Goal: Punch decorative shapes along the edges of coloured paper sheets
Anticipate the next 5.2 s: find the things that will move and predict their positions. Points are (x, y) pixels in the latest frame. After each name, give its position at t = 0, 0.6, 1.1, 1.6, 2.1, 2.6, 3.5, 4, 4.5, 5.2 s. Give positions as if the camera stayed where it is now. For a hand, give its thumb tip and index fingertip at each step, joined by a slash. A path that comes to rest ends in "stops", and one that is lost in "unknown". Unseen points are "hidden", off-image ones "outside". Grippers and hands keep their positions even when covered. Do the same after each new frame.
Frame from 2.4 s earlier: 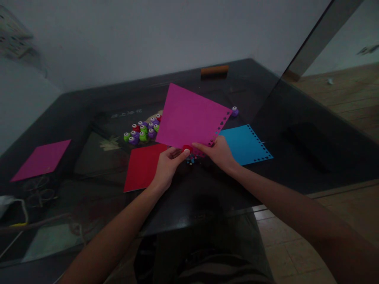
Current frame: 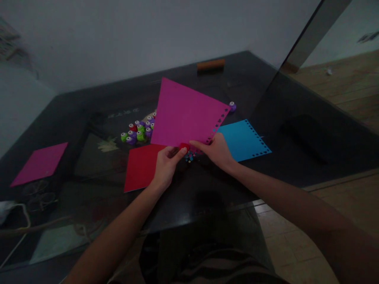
pink paper sheet with punched edges: (188, 115) (190, 119) (191, 116) (196, 111) (196, 110) (196, 110) (197, 109) (199, 107) (244, 94) (271, 84)
red craft punch: (184, 147) (186, 148) (186, 150) (182, 150) (184, 150) (183, 149) (177, 143) (175, 142) (195, 130) (221, 107)
left hand: (187, 150)/(187, 149) (189, 150)/(188, 146) (191, 152)/(187, 147) (187, 155)/(187, 144) (185, 157)/(189, 143) (186, 150)/(187, 144) (181, 145)/(178, 139) (180, 144)/(177, 140) (201, 134)/(198, 128) (225, 106)/(222, 102)
right hand: (189, 142)/(192, 144) (191, 141)/(192, 141) (193, 138)/(193, 136) (195, 134)/(196, 131) (195, 133)/(196, 131) (196, 132)/(196, 131) (198, 129)/(197, 130) (201, 126)/(201, 122) (246, 112)/(248, 107) (272, 100)/(267, 100)

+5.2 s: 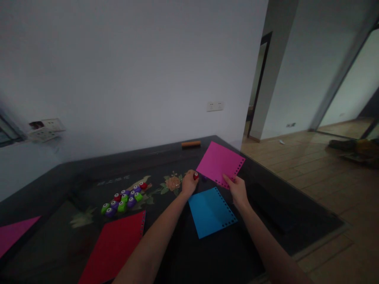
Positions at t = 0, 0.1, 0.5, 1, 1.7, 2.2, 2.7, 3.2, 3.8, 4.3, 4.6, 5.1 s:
pink paper sheet with punched edges: (220, 164) (220, 164) (214, 167) (197, 192) (212, 200) (208, 207) (209, 208) stops
left hand: (199, 175)/(197, 171) (200, 174)/(197, 170) (189, 174)/(191, 171) (186, 204)/(185, 202) (189, 236)/(194, 231) (192, 244)/(199, 228) stops
right hand: (223, 175)/(223, 174) (223, 175)/(223, 173) (218, 178)/(218, 178) (209, 191)/(207, 187) (221, 190)/(221, 185) (218, 196)/(219, 191) (219, 196)/(219, 192) (219, 197)/(219, 192) (218, 197)/(219, 193) (219, 196)/(219, 191) stops

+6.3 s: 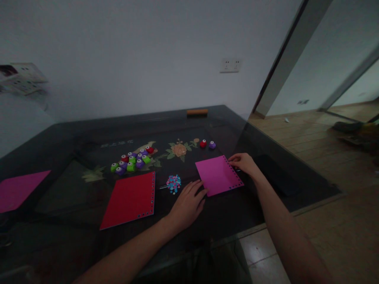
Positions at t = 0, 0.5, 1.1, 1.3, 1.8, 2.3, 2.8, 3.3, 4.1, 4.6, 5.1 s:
pink paper sheet with punched edges: (219, 175) (211, 175) stops
red paper sheet with punched edges: (131, 200) (131, 200) (131, 200) (131, 200) (131, 200) (131, 200) (131, 198) (131, 196) (142, 168) (141, 168) (153, 175)
left hand: (201, 200)/(209, 190) (202, 200)/(210, 189) (124, 172)/(130, 171) (125, 174)/(131, 172) (131, 180)/(132, 175) (137, 189)/(136, 174) (136, 189)/(133, 177) (129, 175)/(125, 172) (134, 177)/(138, 178) (140, 187)/(141, 184) (149, 193)/(150, 193)
right hand: (229, 163)/(229, 161) (229, 162)/(229, 161) (228, 155)/(228, 157) (215, 152)/(214, 153) (149, 180)/(151, 172) (147, 192)/(148, 173) (153, 177)/(152, 175) (148, 173)/(150, 174) (160, 146)/(162, 149) (157, 144)/(161, 146) (163, 140)/(164, 143)

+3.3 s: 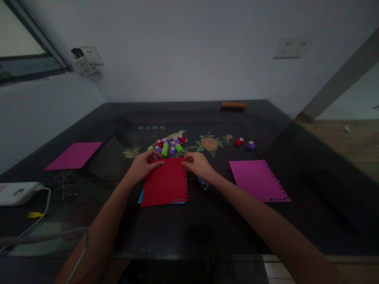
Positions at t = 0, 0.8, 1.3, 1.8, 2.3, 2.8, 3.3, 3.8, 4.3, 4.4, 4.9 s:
red paper sheet with punched edges: (166, 181) (182, 157) (183, 158) (191, 166) (207, 193) (204, 189) (204, 188) (203, 188) (203, 183) (201, 176) (181, 153)
purple craft punch: (176, 140) (176, 140) (176, 140) (176, 140) (176, 140) (177, 138) (178, 136) (178, 128) (201, 134) (208, 142) (216, 168)
left hand: (165, 161)/(161, 157) (172, 165)/(173, 165) (177, 175)/(175, 172) (185, 184)/(183, 183) (194, 206)/(196, 202) (191, 202)/(195, 195) (191, 203)/(198, 192) (192, 202)/(195, 196) (195, 199)/(196, 195) (196, 194)/(197, 188) (189, 170)/(189, 178)
right hand: (182, 163)/(182, 164) (201, 139)/(203, 142) (202, 136)/(205, 138) (208, 133)/(206, 136) (197, 139)/(196, 143) (180, 137)/(178, 135) (173, 139)/(176, 140) (178, 126)/(177, 127) (199, 138)/(199, 128) (206, 146)/(206, 138) (213, 171)/(215, 163)

